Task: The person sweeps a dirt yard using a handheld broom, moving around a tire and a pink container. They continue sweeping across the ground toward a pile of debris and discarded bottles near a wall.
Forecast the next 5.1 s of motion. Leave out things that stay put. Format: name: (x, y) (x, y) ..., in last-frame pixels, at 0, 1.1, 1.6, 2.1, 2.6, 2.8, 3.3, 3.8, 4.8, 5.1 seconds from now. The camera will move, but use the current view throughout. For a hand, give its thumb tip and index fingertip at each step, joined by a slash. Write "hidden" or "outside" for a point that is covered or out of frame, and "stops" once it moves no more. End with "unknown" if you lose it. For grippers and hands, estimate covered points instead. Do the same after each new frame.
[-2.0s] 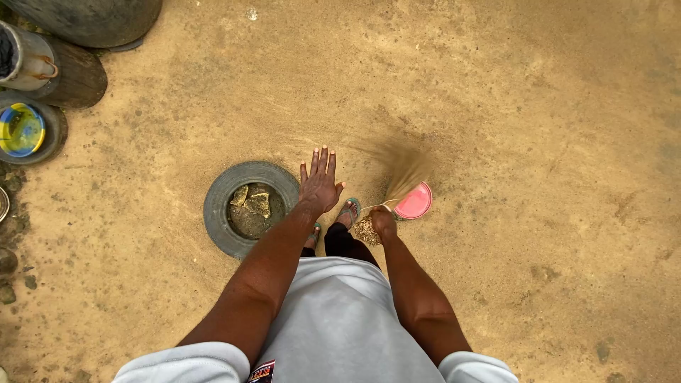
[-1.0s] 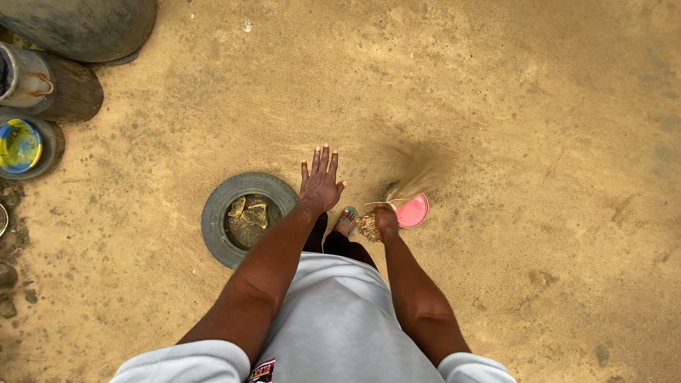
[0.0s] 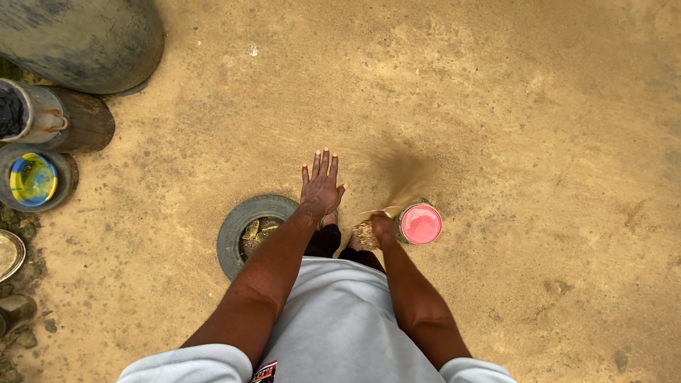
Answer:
straw hand broom: (392, 198) (408, 200) (346, 166) (401, 195) (341, 158) (327, 223) (405, 186) (326, 217) (326, 215) (369, 190)
left hand: (347, 184)/(334, 154) (342, 184)/(330, 153) (343, 184)/(333, 152) (343, 178)/(331, 147) (346, 174)/(332, 143) (347, 172)/(332, 141) (347, 172)/(336, 142) (347, 170)/(335, 139) stops
right hand: (372, 217)/(369, 214) (375, 209)/(372, 211) (331, 206)/(332, 190) (374, 211)/(374, 207) (323, 198)/(326, 193) (318, 212)/(318, 215) (372, 201)/(373, 198) (316, 201)/(316, 202) (321, 199)/(319, 200) (355, 207)/(349, 206)

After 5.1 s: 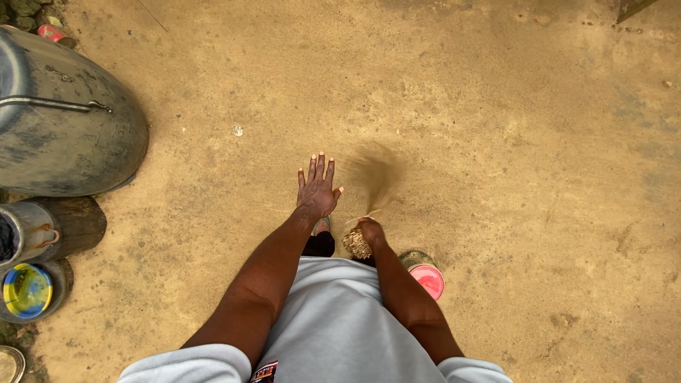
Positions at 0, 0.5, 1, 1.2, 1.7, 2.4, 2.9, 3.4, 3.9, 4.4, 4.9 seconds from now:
straw hand broom: (371, 204) (364, 174) (373, 198) (400, 193) (328, 229) (363, 164) (353, 191) (362, 164) (358, 190) (353, 159) (365, 191)
left hand: (343, 189)/(331, 159) (345, 188)/(335, 157) (339, 185)/(327, 156) (341, 184)/(329, 155) (339, 183)/(326, 153) (335, 177)/(321, 148) stops
right hand: (360, 223)/(355, 223) (343, 213)/(345, 202) (358, 218)/(355, 216) (367, 209)/(370, 205) (322, 215)/(322, 208) (344, 192)/(343, 188) (343, 207)/(339, 212) (338, 201)/(341, 192) (350, 208)/(343, 209) (338, 195)/(339, 186) (354, 208)/(349, 205)

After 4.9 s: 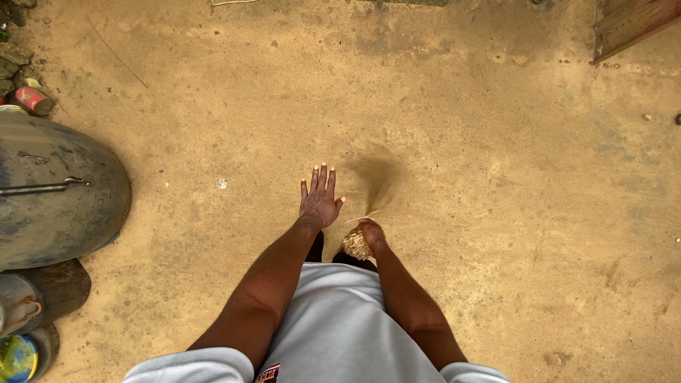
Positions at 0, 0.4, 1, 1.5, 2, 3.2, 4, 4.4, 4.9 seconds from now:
straw hand broom: (371, 207) (382, 185) (373, 208) (353, 177) (388, 212) (399, 194) (400, 203) (361, 169) (393, 200)
left hand: (345, 198)/(331, 168) (347, 197)/(334, 166) (341, 196)/(329, 166) (342, 193)/(332, 162) (344, 195)/(336, 163) (353, 186)/(341, 155) (352, 180)/(339, 150) stops
right hand: (360, 225)/(355, 222) (357, 213)/(359, 206) (358, 229)/(356, 223) (339, 216)/(340, 205) (364, 219)/(358, 216) (366, 212)/(366, 213) (371, 217)/(373, 218) (346, 202)/(345, 197) (367, 213)/(365, 212)

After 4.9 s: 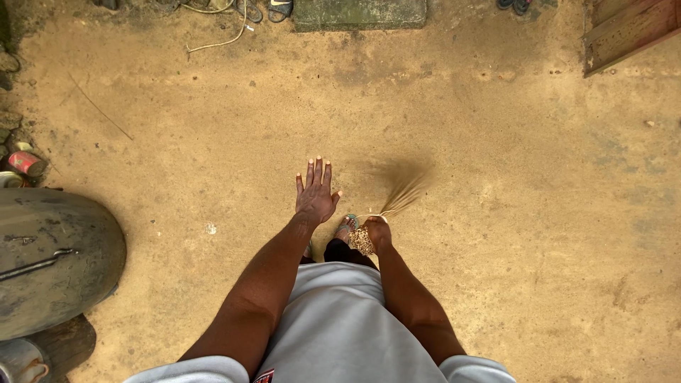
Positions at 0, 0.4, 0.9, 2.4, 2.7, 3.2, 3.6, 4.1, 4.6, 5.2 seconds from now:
straw hand broom: (388, 209) (357, 181) (384, 213) (351, 182) (328, 242) (384, 201) (324, 240) (390, 206) (325, 228) (389, 191)
right hand: (363, 222)/(361, 221) (335, 216)/(335, 210) (350, 230)/(349, 231) (329, 218)/(331, 210) (322, 230)/(318, 228) (364, 217)/(358, 217) (317, 227)/(317, 224) (349, 225)/(347, 219) (319, 217)/(316, 214) (360, 208)/(356, 205)

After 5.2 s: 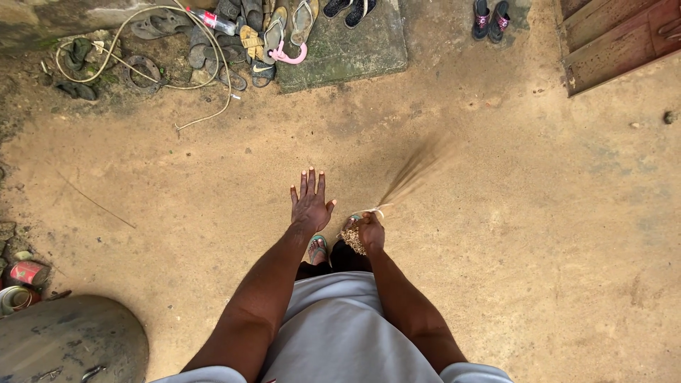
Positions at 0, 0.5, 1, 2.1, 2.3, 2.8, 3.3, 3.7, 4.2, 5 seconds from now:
straw hand broom: (389, 197) (338, 211) (390, 195) (382, 194) (341, 182) (366, 208) (354, 180) (357, 205) (373, 185) (394, 202)
left hand: (336, 200)/(321, 172) (335, 199)/(320, 169) (336, 196)/(321, 168) (334, 192)/(321, 163) (334, 192)/(322, 162) (336, 193)/(323, 162) (339, 190)/(327, 159) (339, 190)/(328, 159) (344, 190)/(334, 159) (347, 186)/(336, 156)
right hand: (362, 216)/(358, 214) (332, 234)/(328, 234) (368, 214)/(363, 213) (366, 211)/(361, 210) (336, 213)/(334, 208) (352, 224)/(346, 224) (335, 213)/(335, 207) (343, 225)/(339, 224) (359, 203)/(352, 201) (363, 212)/(360, 211)

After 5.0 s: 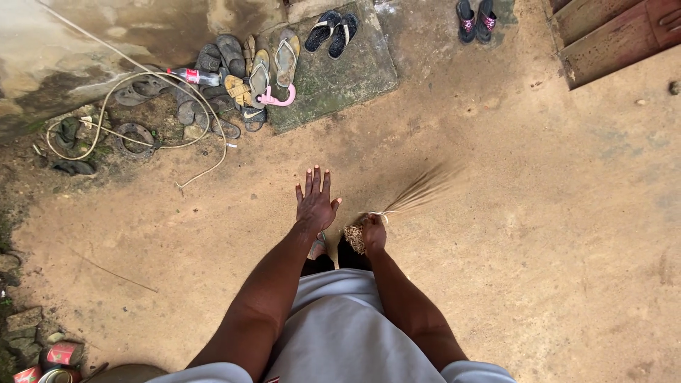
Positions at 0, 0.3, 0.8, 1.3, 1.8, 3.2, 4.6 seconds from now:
straw hand broom: (393, 206) (350, 182) (382, 209) (361, 184) (377, 220) (346, 184) (338, 215)
left hand: (342, 199)/(326, 170) (341, 196)/(326, 167) (341, 196)/(329, 167) (343, 197)/(335, 165) (341, 197)/(336, 165) (336, 193)/(338, 159) (349, 189)/(366, 156)
right hand: (363, 221)/(360, 220) (340, 213)/(334, 209) (355, 223)/(351, 225) (346, 214)/(343, 207) (342, 221)/(337, 223) (323, 205)/(324, 200) (311, 209)/(312, 210)

